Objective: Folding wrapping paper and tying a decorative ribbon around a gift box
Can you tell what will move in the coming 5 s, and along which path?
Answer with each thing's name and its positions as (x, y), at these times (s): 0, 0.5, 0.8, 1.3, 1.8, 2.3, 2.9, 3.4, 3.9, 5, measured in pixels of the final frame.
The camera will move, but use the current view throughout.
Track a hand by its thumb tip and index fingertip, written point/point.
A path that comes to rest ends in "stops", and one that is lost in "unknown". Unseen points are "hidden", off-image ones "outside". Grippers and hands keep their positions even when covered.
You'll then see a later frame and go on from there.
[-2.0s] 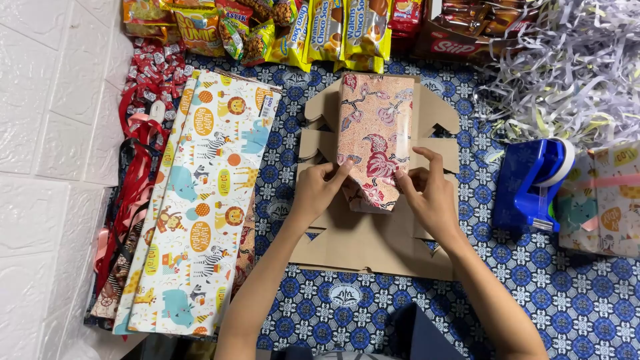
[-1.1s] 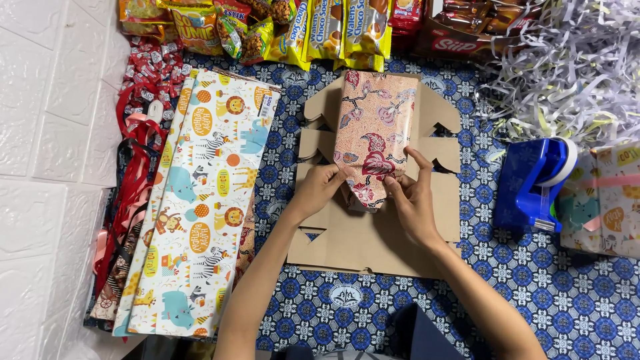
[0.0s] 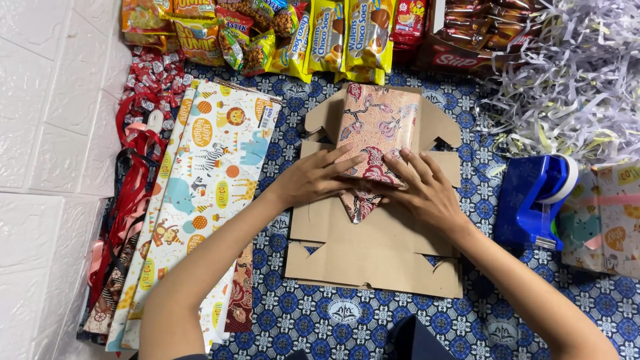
gift box wrapped in pink floral batik paper: (378, 138) (378, 135) (377, 135) (389, 187) (397, 205) (396, 196) (396, 198) (390, 199) (390, 204) (394, 206)
left hand: (349, 191)/(362, 181) (347, 196)/(357, 180) (351, 192)/(353, 182) (366, 224)/(364, 215) (363, 241)/(354, 211) (359, 221)/(368, 207) (369, 222)/(365, 220) (363, 218)/(361, 220) (368, 223)/(364, 225) (352, 233)/(364, 212)
right hand: (385, 200)/(382, 189) (381, 199)/(384, 188) (374, 205)/(377, 185) (407, 220)/(410, 221) (424, 236)/(450, 200) (418, 223)/(425, 207) (412, 224)/(429, 214) (393, 218)/(395, 216) (384, 214)/(396, 208) (421, 243)/(427, 217)

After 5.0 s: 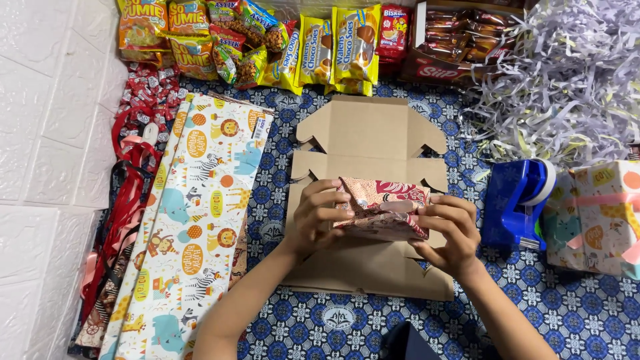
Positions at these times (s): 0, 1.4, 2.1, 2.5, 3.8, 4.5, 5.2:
left hand: (342, 235)/(354, 215) (359, 229)/(361, 225) (354, 247)/(344, 220) (343, 247)/(354, 224) (353, 217)/(354, 217) (352, 208)/(381, 189) (371, 219)/(385, 184)
right hand: (410, 243)/(414, 218) (391, 247)/(398, 248) (392, 248)/(397, 238) (412, 253)/(415, 230) (399, 240)/(395, 232) (412, 209)/(393, 199) (413, 215)/(389, 183)

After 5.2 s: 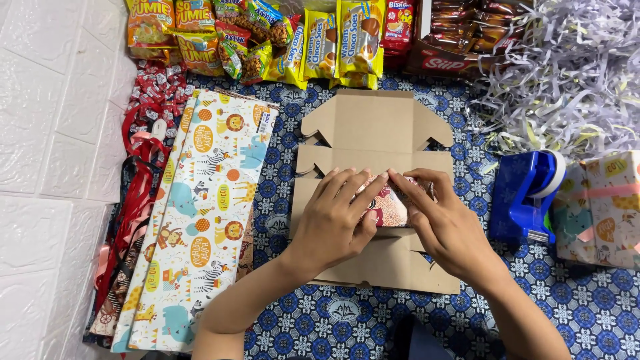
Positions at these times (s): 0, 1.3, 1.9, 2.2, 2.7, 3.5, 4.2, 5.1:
left hand: (373, 213)/(387, 178) (382, 241)/(386, 175) (356, 237)/(356, 214) (367, 238)/(365, 217) (366, 226)/(360, 209) (366, 241)/(353, 212) (364, 235)/(362, 220) (358, 217)/(361, 216)
right hand: (415, 209)/(392, 177) (385, 246)/(390, 171) (414, 236)/(423, 219) (400, 238)/(421, 229) (406, 231)/(424, 212) (404, 242)/(434, 211) (403, 238)/(423, 225) (404, 236)/(397, 228)

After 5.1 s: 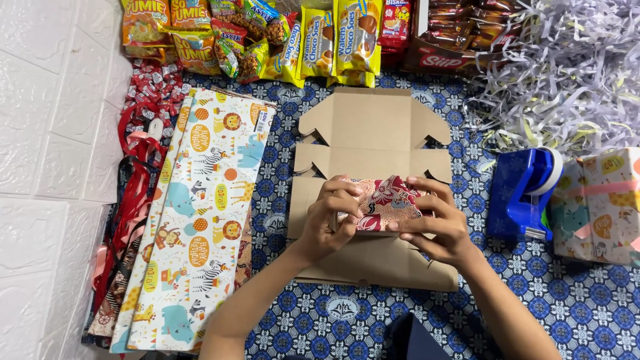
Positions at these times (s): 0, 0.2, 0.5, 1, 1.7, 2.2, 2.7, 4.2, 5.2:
gift box wrapped in pink floral batik paper: (383, 206) (383, 206) (383, 206) (383, 205) (378, 209) (378, 210) (383, 212) (373, 144) (372, 145)
left hand: (356, 216)/(359, 215) (366, 224)/(365, 209) (360, 211)/(366, 206) (356, 210)/(376, 200) (354, 212)/(380, 189) (384, 234)/(383, 177) (377, 244)/(383, 180) (362, 198)/(378, 184) (356, 204)/(375, 185)
right hand: (401, 235)/(395, 227) (400, 235)/(394, 227) (400, 231)/(394, 224) (412, 217)/(391, 213) (419, 215)/(387, 185) (416, 213)/(388, 178) (401, 244)/(392, 183) (408, 196)/(388, 182) (558, 234)/(552, 246)

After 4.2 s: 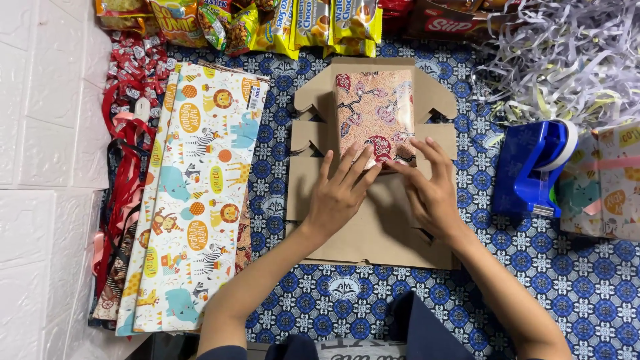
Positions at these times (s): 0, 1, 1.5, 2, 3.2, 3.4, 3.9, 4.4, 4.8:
strip of clear tape: hidden (559, 203) (538, 220) (536, 221) (384, 167) (384, 166) hidden hidden hidden
right hand: (412, 175)/(391, 161) (568, 211)/(561, 224) (537, 221)/(528, 233) (526, 223)/(525, 232) (390, 172)/(387, 168) (386, 171)/(386, 166) (383, 169)/(399, 141) (383, 170)/(384, 159) (381, 172)/(389, 142)

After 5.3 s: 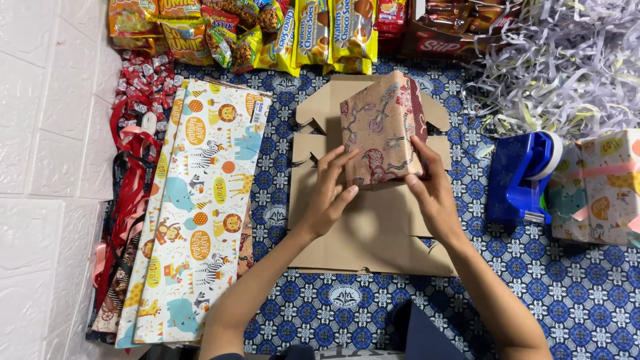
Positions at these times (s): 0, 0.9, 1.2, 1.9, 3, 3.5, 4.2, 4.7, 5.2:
gift box wrapped in pink floral batik paper: (383, 131) (374, 143) (373, 145) (372, 146) (363, 167) stops
black ribbon: hidden hidden hidden (117, 171) (218, 191) (361, 186) (322, 155) (372, 183) (391, 160)
left hand: (358, 189)/(358, 151) (344, 176)/(336, 146) (291, 149)/(293, 129) (146, 156)/(147, 182) (320, 145)/(330, 128) (338, 184)/(347, 171) (283, 169)/(281, 163) (343, 178)/(344, 178) (234, 143)/(252, 136)
right hand: (408, 174)/(416, 136) (414, 174)/(416, 146) (411, 175)/(416, 148) (410, 176)/(416, 151) (399, 170)/(392, 138) (413, 188)/(410, 197) (421, 188)/(423, 143) (407, 183)/(408, 191) (515, 173)/(515, 176)

